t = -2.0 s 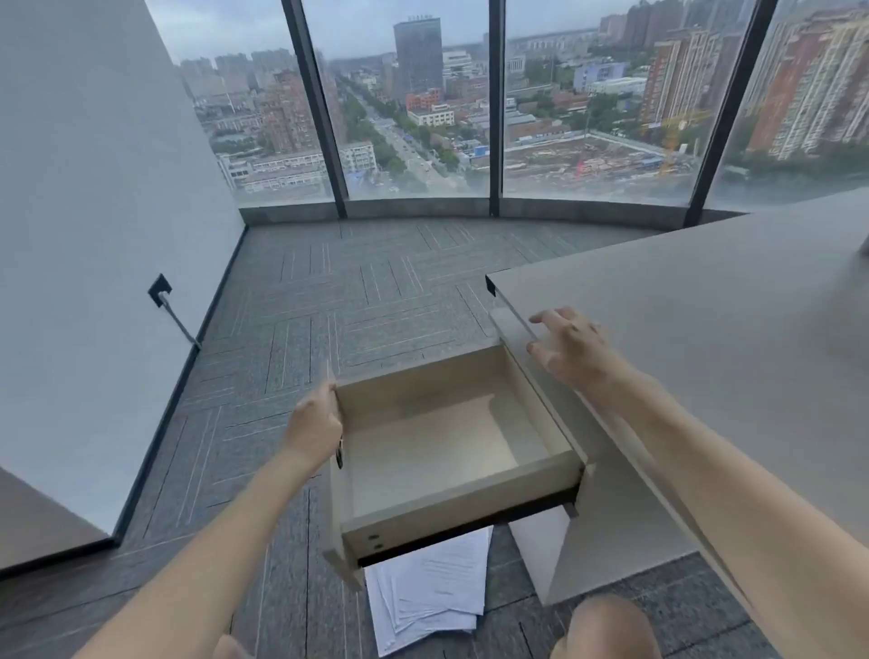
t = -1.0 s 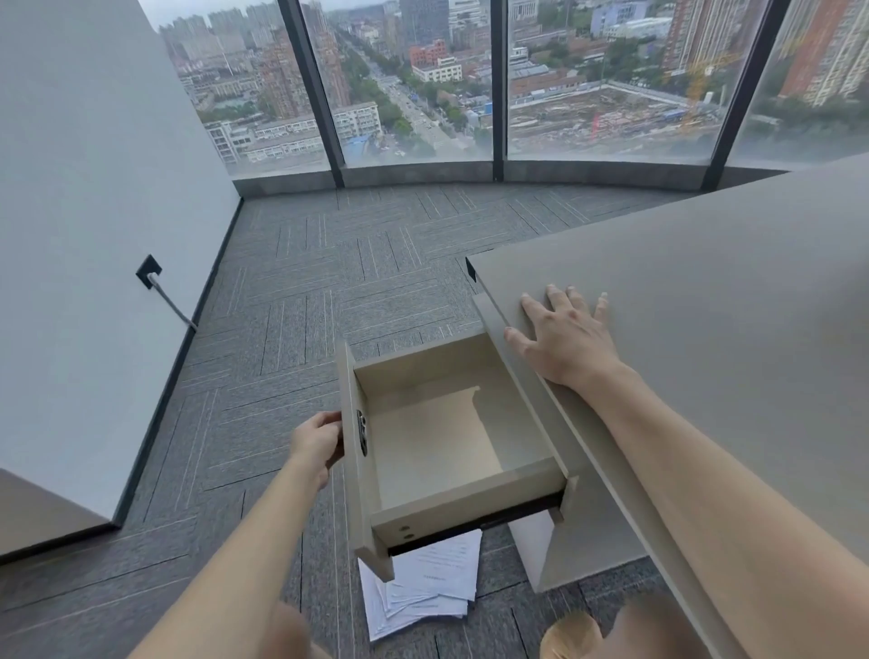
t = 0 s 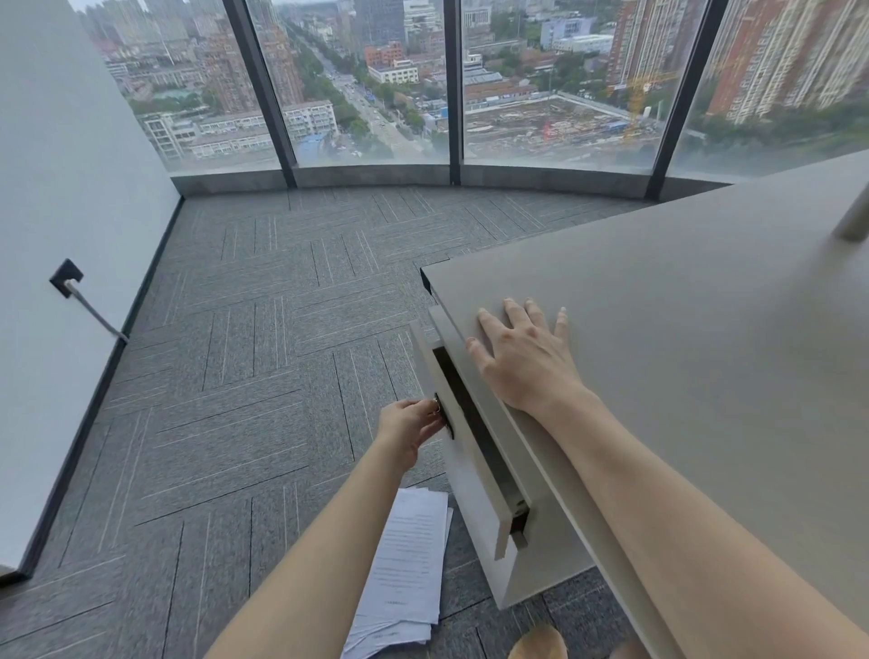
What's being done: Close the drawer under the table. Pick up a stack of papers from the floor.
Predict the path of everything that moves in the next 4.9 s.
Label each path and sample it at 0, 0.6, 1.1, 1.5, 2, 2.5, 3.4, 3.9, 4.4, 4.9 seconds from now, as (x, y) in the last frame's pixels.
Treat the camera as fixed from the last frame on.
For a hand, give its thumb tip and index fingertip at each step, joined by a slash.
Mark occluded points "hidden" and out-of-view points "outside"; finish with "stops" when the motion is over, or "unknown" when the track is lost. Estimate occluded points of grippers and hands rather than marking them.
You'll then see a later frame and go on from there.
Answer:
beige drawer with black lock: (468, 442) (477, 436) (478, 437) (479, 439) (475, 423) stops
stack of printed white papers: (401, 571) (401, 571) (401, 571) (401, 571) (401, 571) (401, 571) (401, 571) (401, 571) (337, 518) (335, 516)
left hand: (438, 403)/(436, 404) (462, 398)/(460, 397) (460, 392)/(464, 403) (460, 400)/(464, 405) (443, 398)/(451, 420) (332, 445)/(326, 457) (309, 538)/(304, 539) (319, 578)/(310, 579) (317, 590)/(318, 586) (326, 574)/(323, 572)
right hand: (472, 338)/(482, 308) (470, 338)/(481, 310) (472, 339)/(482, 309) (471, 339)/(483, 309) (468, 339)/(480, 312) (382, 408)/(401, 385) (372, 511)/(387, 499) (402, 546)/(420, 531) (399, 562)/(418, 533) (402, 568)/(423, 538)

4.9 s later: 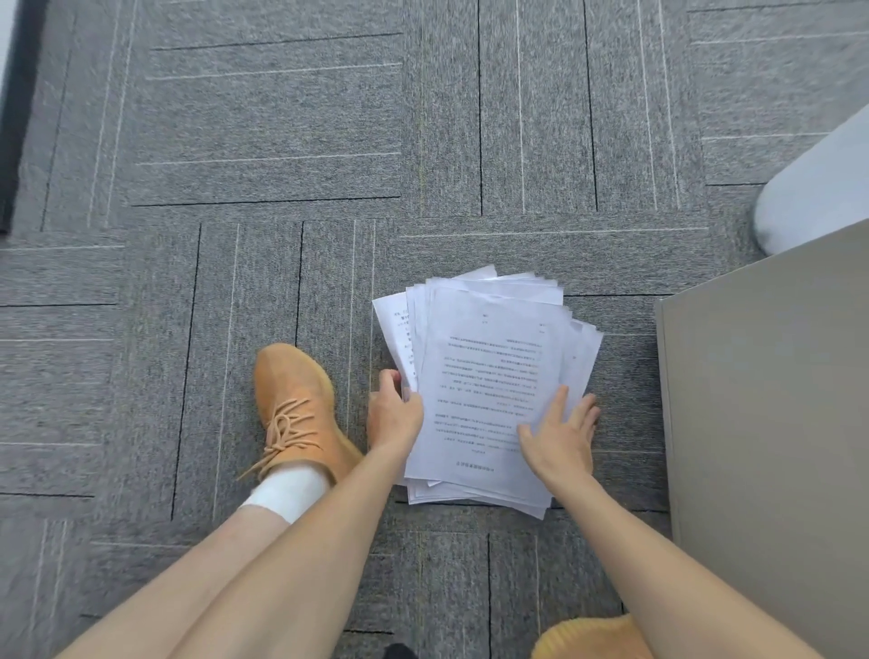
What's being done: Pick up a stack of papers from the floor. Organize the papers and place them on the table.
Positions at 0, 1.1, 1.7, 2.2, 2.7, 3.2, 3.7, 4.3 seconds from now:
stack of printed white papers: (485, 391) (473, 385) outside hidden hidden hidden hidden hidden
left hand: (409, 391)/(405, 382) (427, 400)/(430, 384) unknown
right hand: (528, 422)/(572, 388) (548, 410)/(540, 400) unknown

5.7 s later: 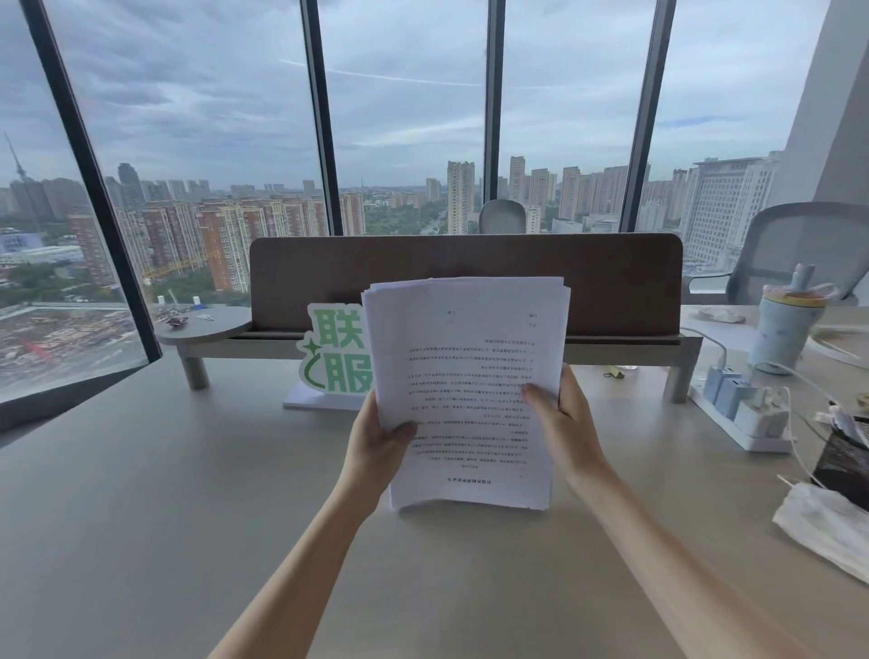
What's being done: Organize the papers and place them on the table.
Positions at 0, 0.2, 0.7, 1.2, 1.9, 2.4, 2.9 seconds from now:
stack of printed white papers: (468, 394) (468, 395) (464, 395) (416, 392) (174, 476) (149, 458) (150, 442)
left hand: (409, 430)/(408, 386) (397, 448)/(415, 413) (398, 445)/(403, 422) (351, 445)/(357, 445) (79, 515)/(100, 497) (54, 466)/(65, 457) (59, 452)/(75, 443)
right hand: (526, 390)/(524, 368) (524, 409)/(522, 394) (515, 420)/(512, 400) (479, 410)/(478, 383) (255, 464)/(240, 464) (208, 454)/(198, 452) (203, 444)/(197, 440)

